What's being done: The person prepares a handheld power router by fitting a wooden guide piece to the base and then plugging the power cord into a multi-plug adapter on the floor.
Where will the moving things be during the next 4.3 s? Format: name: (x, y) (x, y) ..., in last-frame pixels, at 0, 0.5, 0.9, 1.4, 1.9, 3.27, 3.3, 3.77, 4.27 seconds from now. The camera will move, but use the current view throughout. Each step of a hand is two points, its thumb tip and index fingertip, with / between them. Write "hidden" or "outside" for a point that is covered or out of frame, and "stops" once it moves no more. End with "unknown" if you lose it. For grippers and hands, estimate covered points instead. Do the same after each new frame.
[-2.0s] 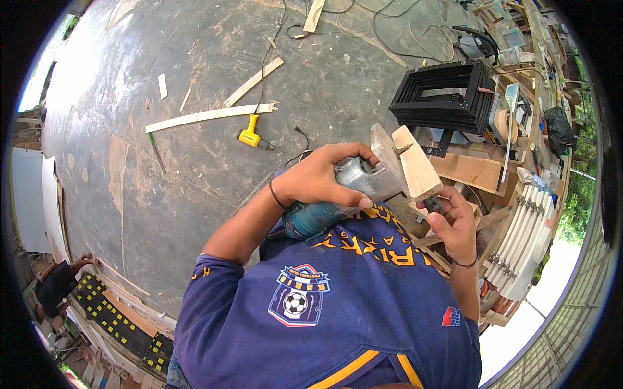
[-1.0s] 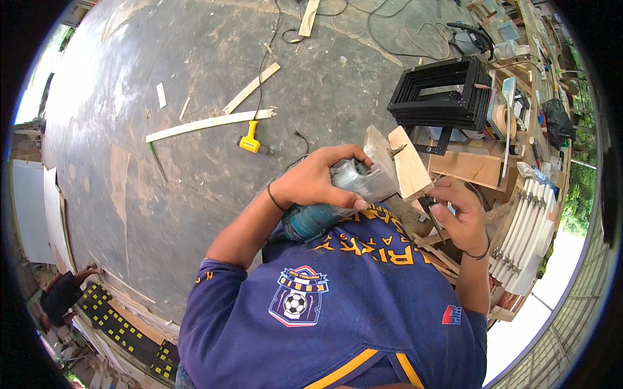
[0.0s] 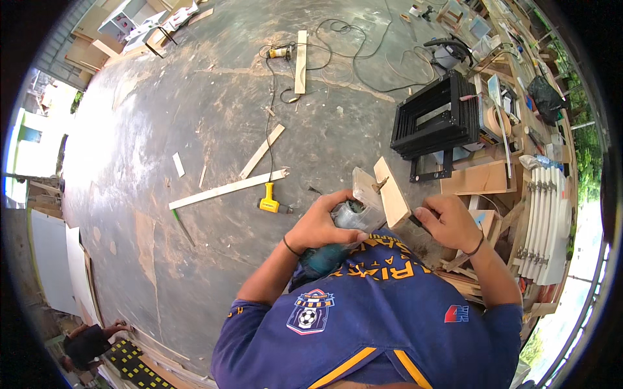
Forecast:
teal power router with wooden guide: (347, 224) (346, 222) (351, 223) (364, 217) (374, 198) (375, 15) (371, 9) outside outside
left hand: (363, 237)/(365, 201) (362, 234)/(365, 199) (367, 237)/(367, 205) (374, 239)/(361, 196) (384, 217)/(368, 176) (388, 10)/(371, 3) (385, 4)/outside outside outside
right hand: (418, 213)/(432, 218) (417, 214)/(431, 222) (415, 212)/(421, 222) (408, 207)/(407, 214) (406, 186)/(402, 192) (408, 16)/(412, 24) (405, 9)/(410, 16) outside outside

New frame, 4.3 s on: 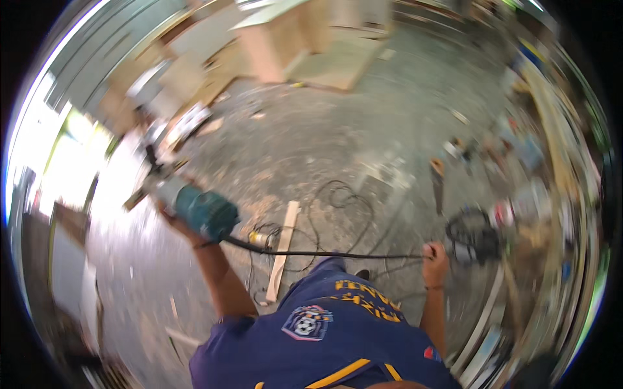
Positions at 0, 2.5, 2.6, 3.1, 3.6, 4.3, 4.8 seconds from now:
teal power router with wooden guide: (187, 201) (413, 31) (414, 32) (432, 45) (434, 83) stops
black router power cord: (341, 255) (475, 79) (471, 86) (458, 99) (446, 131) (444, 122) (445, 111)
left hand: (155, 205)/(176, 176) (406, 25)/(414, 29) (407, 27)/(415, 31) (426, 39)/(431, 46) (425, 80)/(432, 88) (426, 85)/(436, 91) (428, 85)/(436, 92)
right hand: (425, 247)/(428, 248) (537, 59)/(540, 61) (528, 85)/(530, 88) (473, 104)/(472, 106) (432, 118)/(431, 121) (444, 117)/(445, 118) (459, 115)/(460, 116)

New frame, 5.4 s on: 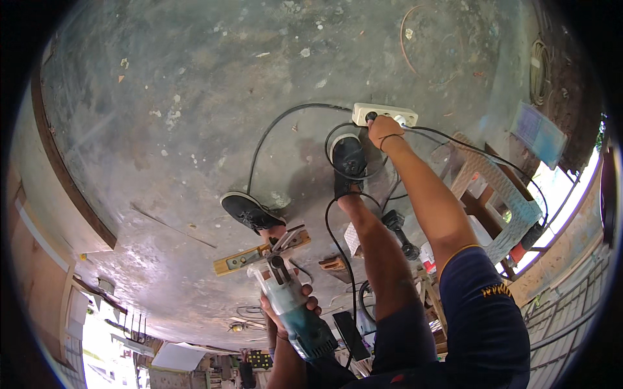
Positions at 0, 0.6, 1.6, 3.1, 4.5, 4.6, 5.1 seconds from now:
teal power router with wooden guide: (293, 311) (296, 311) (293, 325) outside outside outside (121, 381)
black router power cord: (329, 219) (328, 218) (328, 218) hidden (109, 370) (112, 381) (104, 387)
white power strip: (386, 116) (384, 110) outside stops
left hand: (257, 296)/(293, 271) (260, 297)/(294, 277) (257, 324)/(286, 293) outside outside outside (121, 382)/(114, 377)
right hand: (371, 121)/(377, 125) (396, 122)/(403, 111) (381, 188)/(383, 165) unknown

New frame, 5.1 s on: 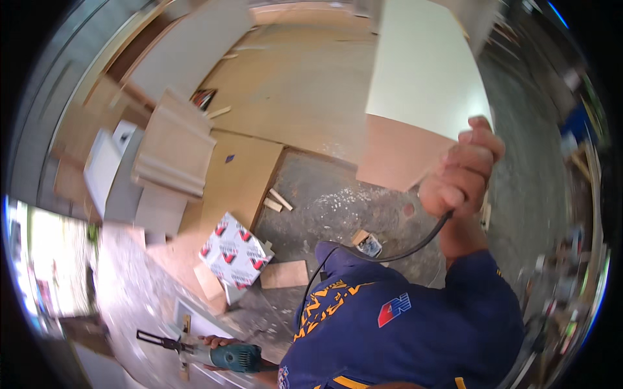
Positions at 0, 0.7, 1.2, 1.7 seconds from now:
teal power router with wooden guide: (219, 356) (155, 156) (169, 84) (227, 31)
black router power cord: (385, 260) (259, 78) (225, 36) (274, 77)
left hand: (204, 358)/(198, 329) (141, 152)/(157, 138) (159, 79)/(174, 75) (223, 23)/(234, 28)
right hand: (442, 183)/(442, 169) (198, 85)/(211, 82) (191, 43)/(194, 40) (293, 83)/(297, 83)

